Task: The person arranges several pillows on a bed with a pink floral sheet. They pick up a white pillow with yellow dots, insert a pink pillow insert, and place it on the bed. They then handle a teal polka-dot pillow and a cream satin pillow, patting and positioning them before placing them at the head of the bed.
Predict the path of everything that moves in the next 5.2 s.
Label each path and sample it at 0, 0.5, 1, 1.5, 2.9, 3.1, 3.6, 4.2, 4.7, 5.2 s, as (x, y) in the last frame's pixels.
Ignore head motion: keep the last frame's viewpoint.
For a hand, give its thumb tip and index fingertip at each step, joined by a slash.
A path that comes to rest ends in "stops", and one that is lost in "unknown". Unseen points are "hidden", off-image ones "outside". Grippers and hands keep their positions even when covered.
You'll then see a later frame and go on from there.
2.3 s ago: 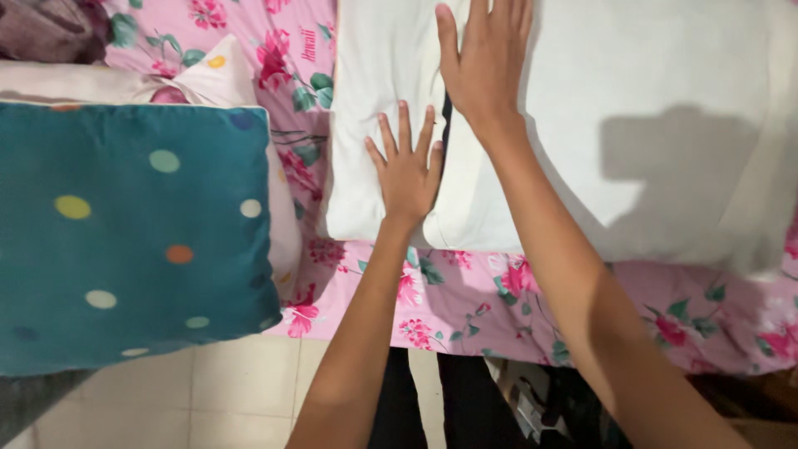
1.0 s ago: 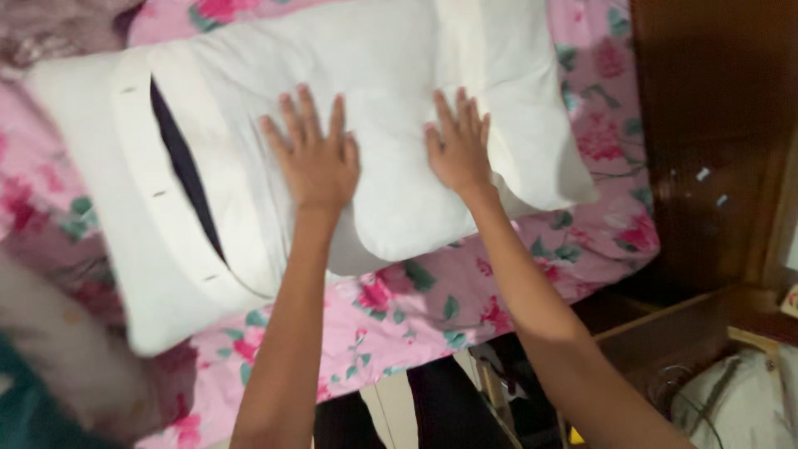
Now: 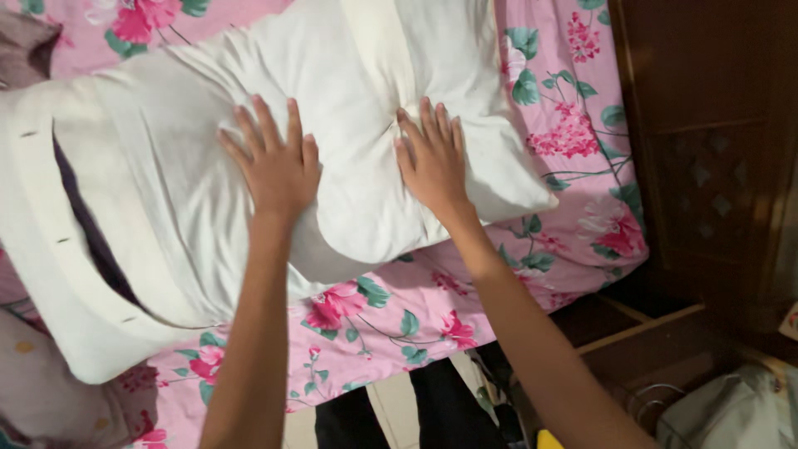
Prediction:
plain white pillow with buttonhole flap: (274, 156) (247, 153) (255, 154) (253, 157) (260, 141) (244, 164) (187, 177) (161, 173) (182, 178) (215, 149)
left hand: (310, 118)/(286, 74) (204, 156)/(178, 118) (242, 159)/(212, 122) (239, 161)/(209, 126) (233, 113)/(194, 69) (238, 166)/(193, 122) (56, 210)/outside (64, 206)/(6, 179) (98, 195)/(57, 168) (98, 167)/(58, 136)
right hand: (398, 133)/(402, 96) (322, 119)/(322, 82) (294, 153)/(301, 101) (288, 152)/(287, 99) (314, 95)/(314, 42) (317, 120)/(322, 73) (89, 199)/(71, 128) (99, 194)/(86, 132) (127, 190)/(110, 136) (123, 161)/(107, 105)

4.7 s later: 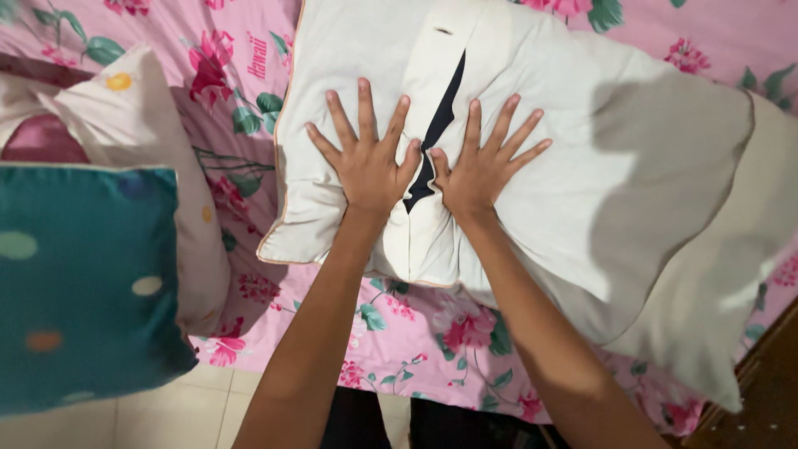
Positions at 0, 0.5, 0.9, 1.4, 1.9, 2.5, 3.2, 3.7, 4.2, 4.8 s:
plain white pillow with buttonhole flap: (524, 175) (565, 166) (591, 176) (599, 226) (548, 227) (534, 218) (557, 176) (604, 197) (643, 189) (608, 180)
left hand: (413, 134)/(406, 94) (426, 109)/(421, 66) (454, 120)/(438, 71) (682, 214)/(689, 154) (584, 201)/(581, 157) (563, 186)/(569, 148) (628, 135)/(626, 91) (656, 206)/(663, 166) (557, 113)/(548, 55) (524, 123)/(520, 78)
right hand: (435, 143)/(478, 99) (451, 118)/(499, 74) (489, 145)/(532, 94) (661, 226)/(726, 193) (599, 212)/(661, 188) (584, 196)/(641, 173) (645, 143)/(708, 121) (684, 203)/(728, 182) (549, 122)/(608, 75) (531, 136)/(576, 96)

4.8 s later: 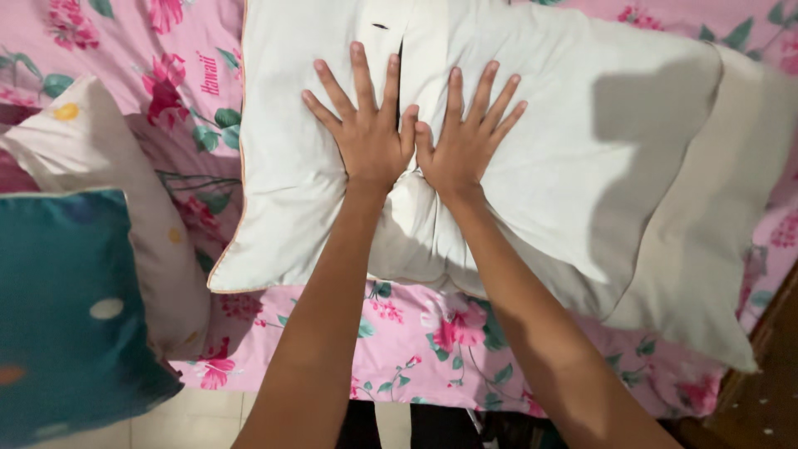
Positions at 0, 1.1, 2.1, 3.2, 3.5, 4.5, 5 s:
plain white pillow with buttonhole flap: (499, 150) (506, 186) (546, 182) (420, 201) (428, 186) (514, 184) (516, 196)
left hand: (410, 100)/(393, 53) (476, 137)/(472, 83) (498, 190)/(493, 142) (197, 206)/(86, 171) (216, 195)/(204, 174) (345, 30)/(314, 8) (583, 159)/(587, 108)
right hand: (425, 116)/(461, 70) (552, 145)/(579, 103) (596, 196)/(618, 160) (352, 158)/(373, 122) (329, 160)/(346, 114) (633, 156)/(676, 142) (655, 257)/(683, 227)

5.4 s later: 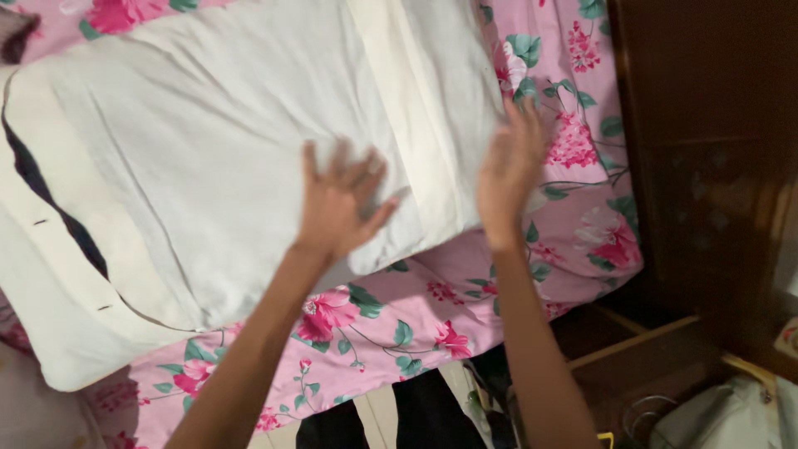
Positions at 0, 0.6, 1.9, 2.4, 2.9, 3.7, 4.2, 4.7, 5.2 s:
plain white pillow with buttonhole flap: (262, 168) (283, 170) (285, 122) (283, 93) (217, 221) (291, 209) (344, 189) outside outside
left hand: (392, 200)/(381, 162) (523, 225)/(539, 208) (239, 163)/(208, 125) (148, 234)/(107, 256) outside (233, 219)/(200, 181) (249, 188)/(242, 175) outside outside
right hand: (488, 140)/(484, 123) (619, 181)/(586, 164) (333, 138)/(332, 98) (457, 158)/(471, 144) outside (327, 205)/(331, 164) (462, 172)/(462, 163) (596, 10)/(577, 8) outside

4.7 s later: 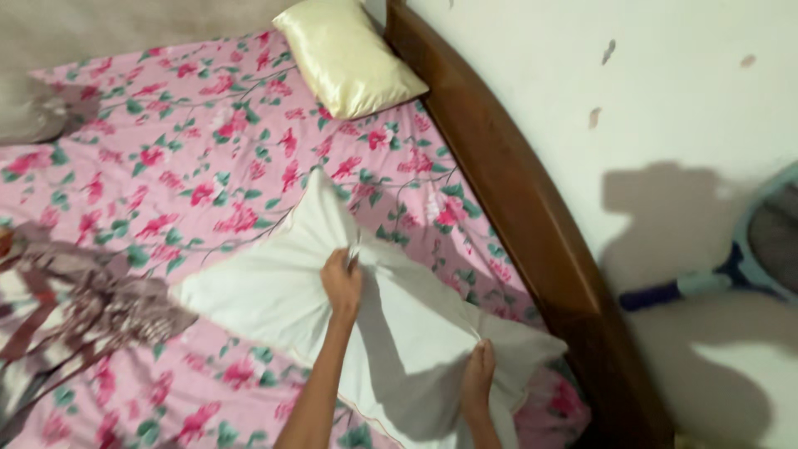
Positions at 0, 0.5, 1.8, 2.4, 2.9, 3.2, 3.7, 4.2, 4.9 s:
plain white pillow with buttonhole flap: (380, 331) (424, 206) (408, 263) stops
left hand: (352, 261)/(351, 254) (419, 203)/(404, 183) outside outside outside outside outside outside (254, 447)/(235, 425)
right hand: (483, 350)/(478, 344) (477, 268)/(492, 266) outside outside outside outside outside outside/(310, 438) (302, 430)/(302, 399)

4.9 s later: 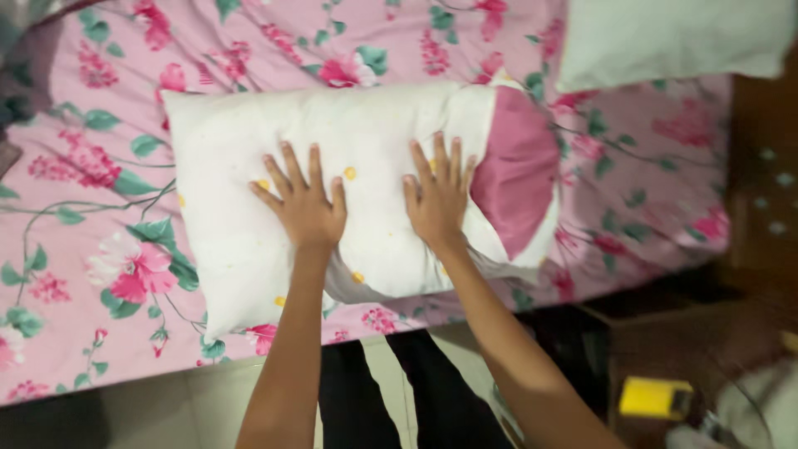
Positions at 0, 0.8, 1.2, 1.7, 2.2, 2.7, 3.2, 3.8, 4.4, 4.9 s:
white yellow-dotted pillow with pink insert: (368, 193) (344, 186) (344, 186) (323, 190) (327, 193) (357, 183) (373, 171) (367, 171) (389, 176) (389, 175)
left hand: (339, 172)/(313, 137) (125, 218)/(118, 190) (112, 259)/(94, 243) (201, 254)/(175, 228) (238, 160)/(202, 125) (498, 295)/(502, 280) (517, 141)/(524, 120) (496, 184)/(493, 141) (528, 158)/(532, 134) (517, 196)/(526, 152)
right hand: (404, 171)/(412, 133) (191, 351)/(196, 348) (222, 164)/(247, 125) (189, 147)/(186, 110) (274, 261)/(270, 255) (598, 203)/(595, 190) (510, 177)/(506, 166) (535, 183)/(544, 173) (546, 173)/(545, 187) (551, 166)/(561, 166)

